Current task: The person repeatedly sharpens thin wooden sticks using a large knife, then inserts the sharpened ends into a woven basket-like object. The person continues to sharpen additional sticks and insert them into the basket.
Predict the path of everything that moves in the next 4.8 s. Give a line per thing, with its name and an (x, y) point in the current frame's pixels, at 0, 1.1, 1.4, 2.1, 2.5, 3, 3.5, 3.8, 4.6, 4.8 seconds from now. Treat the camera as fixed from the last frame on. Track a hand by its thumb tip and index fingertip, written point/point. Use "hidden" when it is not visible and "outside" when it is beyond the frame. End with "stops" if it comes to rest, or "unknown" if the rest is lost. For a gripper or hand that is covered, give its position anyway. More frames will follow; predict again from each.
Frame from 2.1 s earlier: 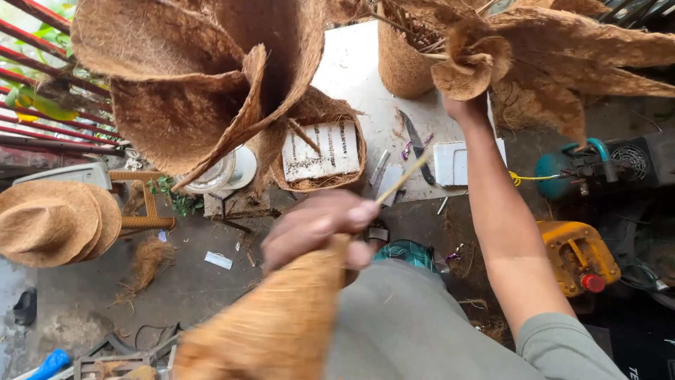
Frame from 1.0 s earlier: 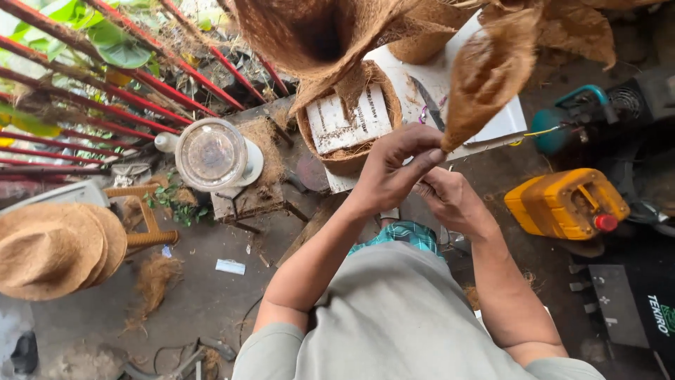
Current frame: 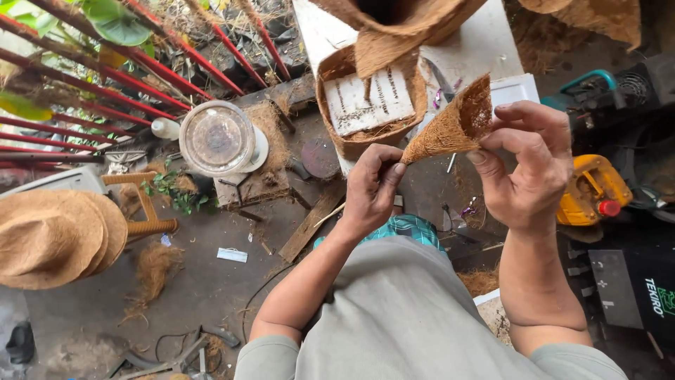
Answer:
brown fibre cone flower on a thin wooden stick: (454, 125) (525, 193) (533, 211) (566, 227) (531, 199) (525, 174) (561, 181) (473, 176) (278, 255) (304, 263)
left hand: (401, 163)/(402, 161) (444, 185)/(459, 178) (476, 199)/(491, 196) (432, 225)/(452, 216) (323, 177)/(334, 160) (286, 167)/(296, 161) (324, 185)/(337, 185) (283, 176)/(297, 171) (335, 186)/(344, 184) (368, 179)/(371, 174)
right hand: (474, 149)/(487, 140) (374, 202)/(368, 178) (366, 190)/(356, 175) (387, 186)/(382, 178) (386, 188)/(376, 179) (392, 171)/(380, 165) (401, 179)/(392, 174) (379, 190)/(366, 187) (444, 124)/(448, 112) (442, 121)/(449, 109)

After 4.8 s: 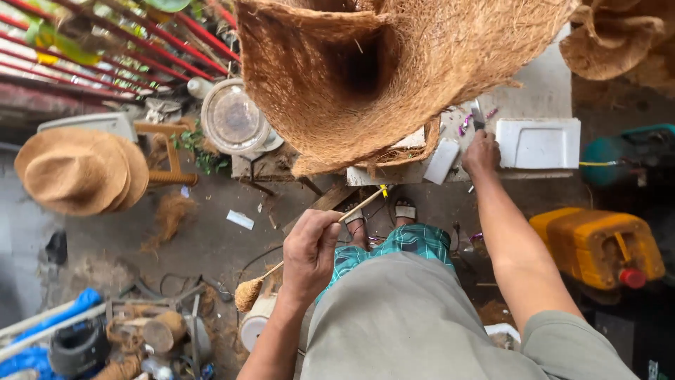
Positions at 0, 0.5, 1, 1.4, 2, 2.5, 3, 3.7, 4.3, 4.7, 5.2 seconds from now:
brown fibre cone flower on a thin wooden stick: (248, 293) (308, 341) (385, 191) (361, 185) (310, 331) outside outside outside (322, 253) outside (233, 312)
large knife with a black handle: (478, 119) (477, 118) (509, 168) (417, 202) (460, 188) (464, 206) (454, 210) (424, 252) (312, 298) (228, 284) (247, 245)
left hand: (336, 222)/(342, 217) (381, 230)/(386, 219) (371, 212)/(380, 204) (344, 207)/(354, 201) (381, 215)/(388, 208) (397, 258)/(400, 252) (394, 271)/(397, 264) (397, 264)/(394, 251) (323, 270)/(338, 284) (266, 273)/(276, 279) (273, 253)/(278, 260)
right hand: (467, 148)/(478, 138) (476, 144)/(481, 142) (510, 186)/(503, 190) (444, 221)/(452, 221) (473, 206)/(483, 199) (474, 213)/(483, 206) (462, 212)/(471, 203) (433, 247)/(425, 234) (356, 276)/(345, 264) (382, 226)/(387, 221) (395, 210)/(392, 202)

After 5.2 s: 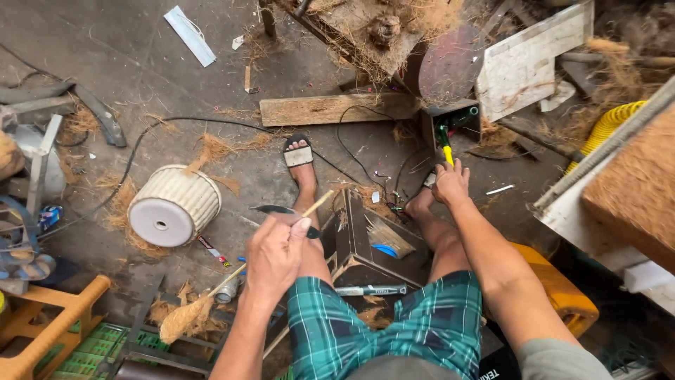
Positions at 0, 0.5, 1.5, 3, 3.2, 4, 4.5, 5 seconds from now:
brown fibre cone flower on a thin wooden stick: (187, 318) (153, 324) hidden hidden hidden hidden hidden hidden
large knife with a black handle: (287, 215) (314, 215) hidden hidden hidden hidden hidden hidden
yellow-handled tool with a black cord: (447, 154) (454, 183) hidden hidden hidden hidden hidden hidden
left hand: (305, 221)/(301, 228) (333, 236)/(331, 232) unknown
right hand: (437, 183)/(437, 167) (446, 200)/(449, 201) unknown

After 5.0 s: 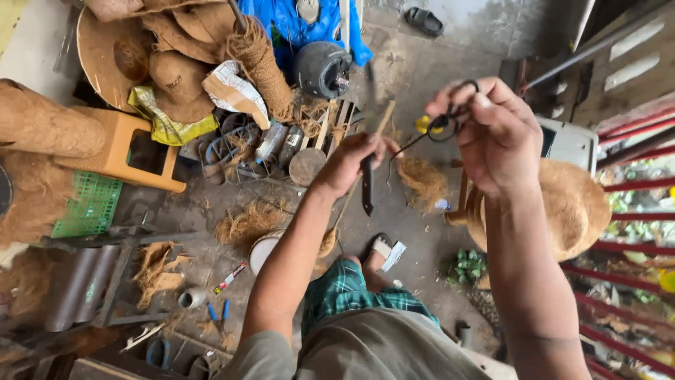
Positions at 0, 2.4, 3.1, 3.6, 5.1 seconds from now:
brown fibre cone flower on a thin wooden stick: (327, 244) outside outside (294, 188) outside
large knife with a black handle: (368, 153) outside outside (209, 66) outside
left hand: (378, 136)/(381, 158) outside outside (206, 69)/(200, 66) outside

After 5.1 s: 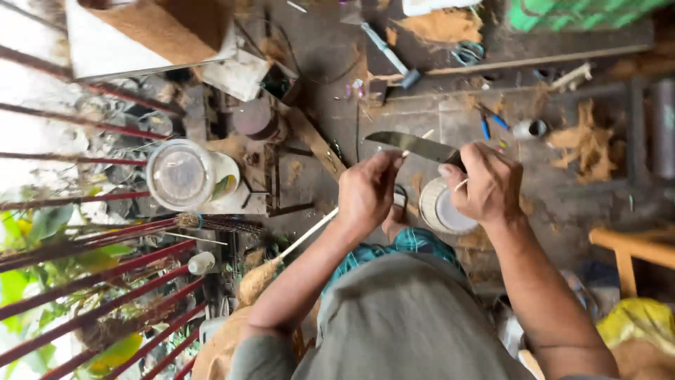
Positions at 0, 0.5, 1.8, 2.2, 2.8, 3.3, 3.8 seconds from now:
brown fibre cone flower on a thin wooden stick: (258, 281) (220, 270) (292, 147) (303, 160) (119, 279) (39, 177) (230, 153)
large knife with a black handle: (422, 148) (359, 114) hidden (272, 138) (375, 95) (356, 58) outside
left hand: (398, 163)/(399, 165) (348, 142)/(352, 137) (282, 161)/(289, 162) (297, 164)/(302, 161) (297, 168)/(300, 166) (301, 149)/(306, 153) (321, 98)/(322, 101)
right hand: (443, 168)/(464, 169) (403, 121)/(423, 119) (432, 102)/(455, 116) (321, 155)/(348, 155) (406, 115)/(405, 117) (388, 96)/(395, 78) outside

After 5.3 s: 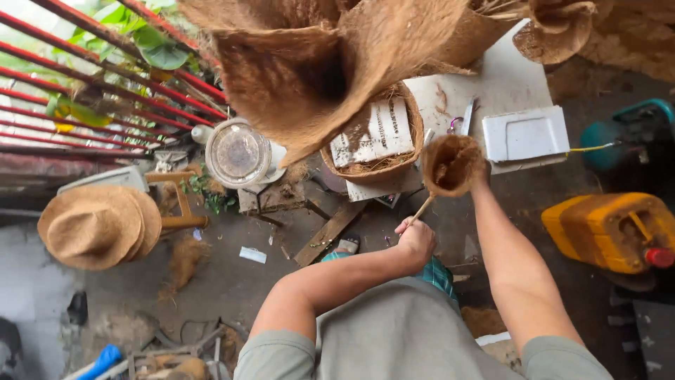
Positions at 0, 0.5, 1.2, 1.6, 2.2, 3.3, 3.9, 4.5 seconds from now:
brown fibre cone flower on a thin wooden stick: (451, 166) (494, 124) (562, 60) (577, 44) (535, 38) outside hidden hidden
large knife with a black handle: (467, 121) (439, 149) stops
left hand: (422, 243)/(413, 244) (432, 228)/(425, 230) (450, 236)/(452, 237) (354, 166)/(352, 154) (350, 161)/(354, 157) (345, 160)/(350, 139) (347, 158)/(350, 138) (337, 161)/(344, 149)
right hand: (475, 138)/(468, 128) (455, 177)/(453, 167) (441, 186)/(436, 185) (427, 167)/(416, 165) (400, 152)/(389, 154) (457, 69)/(463, 55) (414, 70)/(407, 87) (401, 74)/(395, 91)

